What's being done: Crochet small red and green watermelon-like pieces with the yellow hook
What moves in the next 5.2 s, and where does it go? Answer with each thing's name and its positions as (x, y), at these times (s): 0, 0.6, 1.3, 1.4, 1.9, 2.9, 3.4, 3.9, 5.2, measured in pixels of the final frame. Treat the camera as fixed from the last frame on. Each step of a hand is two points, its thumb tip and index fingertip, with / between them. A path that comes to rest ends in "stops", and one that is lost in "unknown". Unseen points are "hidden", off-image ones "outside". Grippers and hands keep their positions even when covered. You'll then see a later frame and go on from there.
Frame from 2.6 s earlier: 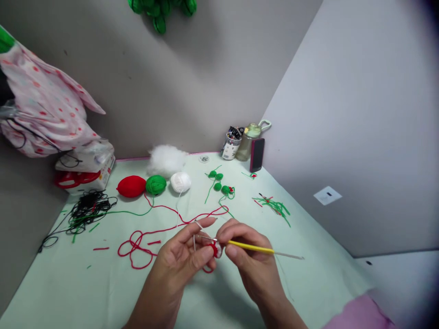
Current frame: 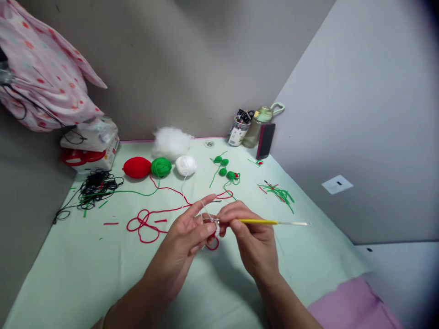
yellow crochet hook: (259, 221) (260, 211) (247, 270) (273, 231) (271, 227) (270, 217) (277, 244) (266, 283) (262, 211)
left hand: (219, 219)/(217, 196) (222, 219)/(218, 200) (221, 218)/(218, 202) (219, 216)/(217, 202) (217, 214)/(217, 203) (221, 220)/(218, 203) (219, 219)/(215, 200) (220, 223)/(212, 201) (221, 221)/(220, 206)
right hand: (235, 216)/(225, 218) (239, 211)/(230, 217) (227, 233)/(214, 229) (239, 222)/(226, 223) (238, 221)/(228, 219) (247, 216)/(235, 222) (243, 234)/(227, 234) (229, 244)/(215, 235) (242, 210)/(233, 216)

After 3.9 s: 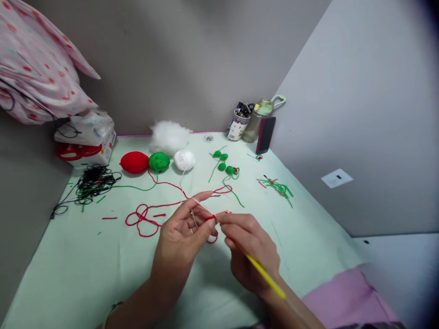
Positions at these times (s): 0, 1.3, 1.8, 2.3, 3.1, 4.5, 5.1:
yellow crochet hook: (263, 273) (261, 203) (268, 249) (272, 215) (263, 208) (258, 218) (268, 251)
small red and white crochet piece: (211, 220) (219, 220) (215, 220) (213, 218) (220, 222) (218, 221) (214, 221)
left hand: (218, 216)/(211, 195) (219, 214)/(218, 200) (217, 216)/(211, 195) (216, 211)/(214, 195) (220, 215)/(219, 198) (220, 213)/(217, 197) (219, 216)/(214, 198)
right hand: (227, 237)/(212, 227) (240, 203)/(231, 208) (234, 231)/(219, 228) (242, 212)/(231, 215) (237, 208)/(228, 212) (236, 213)/(225, 215) (236, 233)/(220, 230)

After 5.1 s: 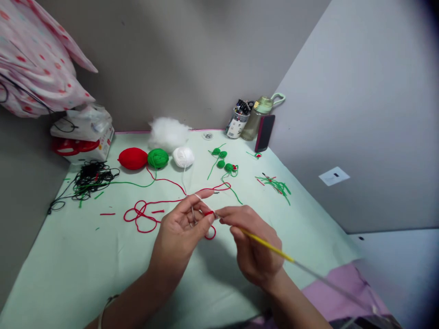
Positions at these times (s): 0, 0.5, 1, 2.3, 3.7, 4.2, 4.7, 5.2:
yellow crochet hook: (265, 244) (268, 210) (270, 206) (263, 219) (256, 216) (257, 211) (264, 204) (264, 221)
small red and white crochet piece: (212, 216) (214, 218) (209, 213) (210, 214) (215, 217) (217, 219) (208, 213) (215, 224)
left hand: (217, 211)/(212, 193) (218, 211)/(217, 194) (214, 207)/(215, 195) (214, 206)/(216, 195) (218, 209)/(216, 193) (222, 215)/(219, 194) (214, 206)/(213, 191) (219, 221)/(213, 189)
right hand: (234, 227)/(218, 224) (239, 209)/(228, 211) (240, 207)/(228, 208) (233, 211)/(221, 209) (233, 209)/(222, 210) (232, 209)/(223, 209) (239, 206)/(229, 207) (238, 223)/(229, 219)

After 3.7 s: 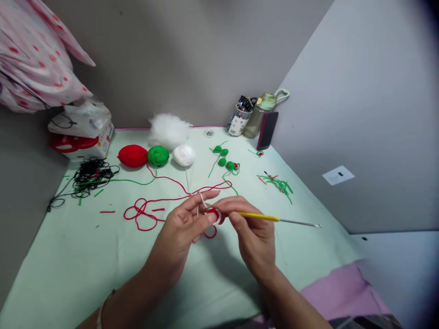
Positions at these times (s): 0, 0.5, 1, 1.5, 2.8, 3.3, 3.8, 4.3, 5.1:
yellow crochet hook: (259, 217) (260, 212) (268, 205) (268, 222) (267, 253) (262, 222) (260, 214) (274, 207) (264, 218)
left hand: (220, 209)/(217, 192) (223, 215)/(221, 193) (215, 206)/(215, 190) (221, 222)/(214, 188) (222, 213)/(214, 190) (224, 212)/(218, 191) (223, 212)/(220, 194) (218, 207)/(219, 197) (223, 211)/(219, 192)
right hand: (235, 209)/(224, 209) (234, 208)/(225, 209) (241, 206)/(231, 207) (241, 223)/(231, 220) (228, 226)/(213, 222) (228, 216)/(217, 213) (236, 208)/(226, 209) (251, 207)/(238, 210) (234, 212)/(223, 212)

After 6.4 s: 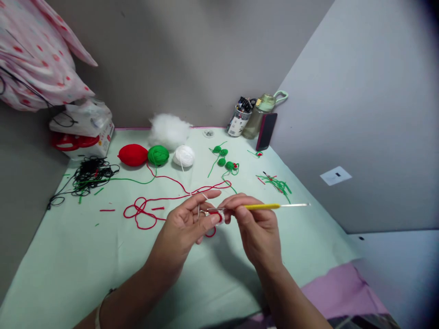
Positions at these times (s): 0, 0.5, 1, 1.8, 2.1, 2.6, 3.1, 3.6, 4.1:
yellow crochet hook: (262, 207) (256, 264) (260, 219) (264, 198) (272, 222) (265, 238) (248, 244) (262, 207) (273, 209)
left hand: (223, 212)/(220, 193) (222, 208)/(216, 189) (225, 211)/(218, 191) (218, 206)/(218, 194) (216, 206)/(216, 193) (216, 205)/(217, 191) (218, 204)/(218, 192) (219, 208)/(219, 196) (217, 205)/(218, 196)
right hand: (236, 207)/(228, 208) (227, 227)/(212, 222) (228, 213)/(216, 211) (248, 200)/(235, 206) (243, 217)/(228, 217) (232, 219)/(220, 214) (226, 219)/(216, 211) (236, 205)/(227, 206) (246, 210)/(231, 213)

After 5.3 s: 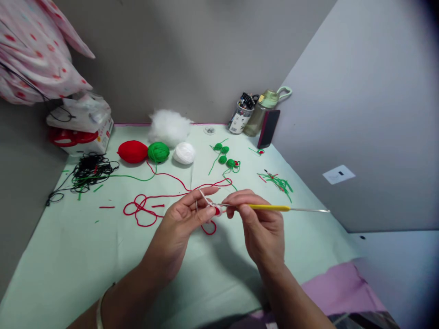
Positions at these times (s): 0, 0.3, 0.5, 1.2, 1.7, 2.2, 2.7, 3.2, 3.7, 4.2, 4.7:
yellow crochet hook: (268, 207) (271, 200) (264, 198) (267, 217) (276, 208) (277, 208) (273, 204) (273, 208) (271, 209) (275, 219) (265, 215)
small red and white crochet piece: (217, 210) (216, 217) (218, 218) (219, 216) (216, 216) (217, 217) (218, 218) (217, 217) (218, 218) (217, 215) (223, 219)
left hand: (218, 204)/(218, 189) (220, 207)/(223, 188) (221, 209)/(223, 194) (227, 215)/(225, 197) (224, 211)/(222, 194) (226, 213)/(223, 195) (227, 214)/(221, 188) (226, 214)/(220, 187) (228, 214)/(221, 188) (227, 212)/(216, 184) (229, 216)/(209, 181)
right hand: (242, 205)/(232, 205) (249, 200)/(239, 204) (247, 200)/(237, 206) (237, 209)/(227, 210) (251, 206)/(240, 208) (250, 207)/(239, 209) (252, 205)/(240, 212) (250, 207)/(238, 211) (246, 209)/(235, 213) (247, 211)/(236, 211) (241, 211)/(231, 211)

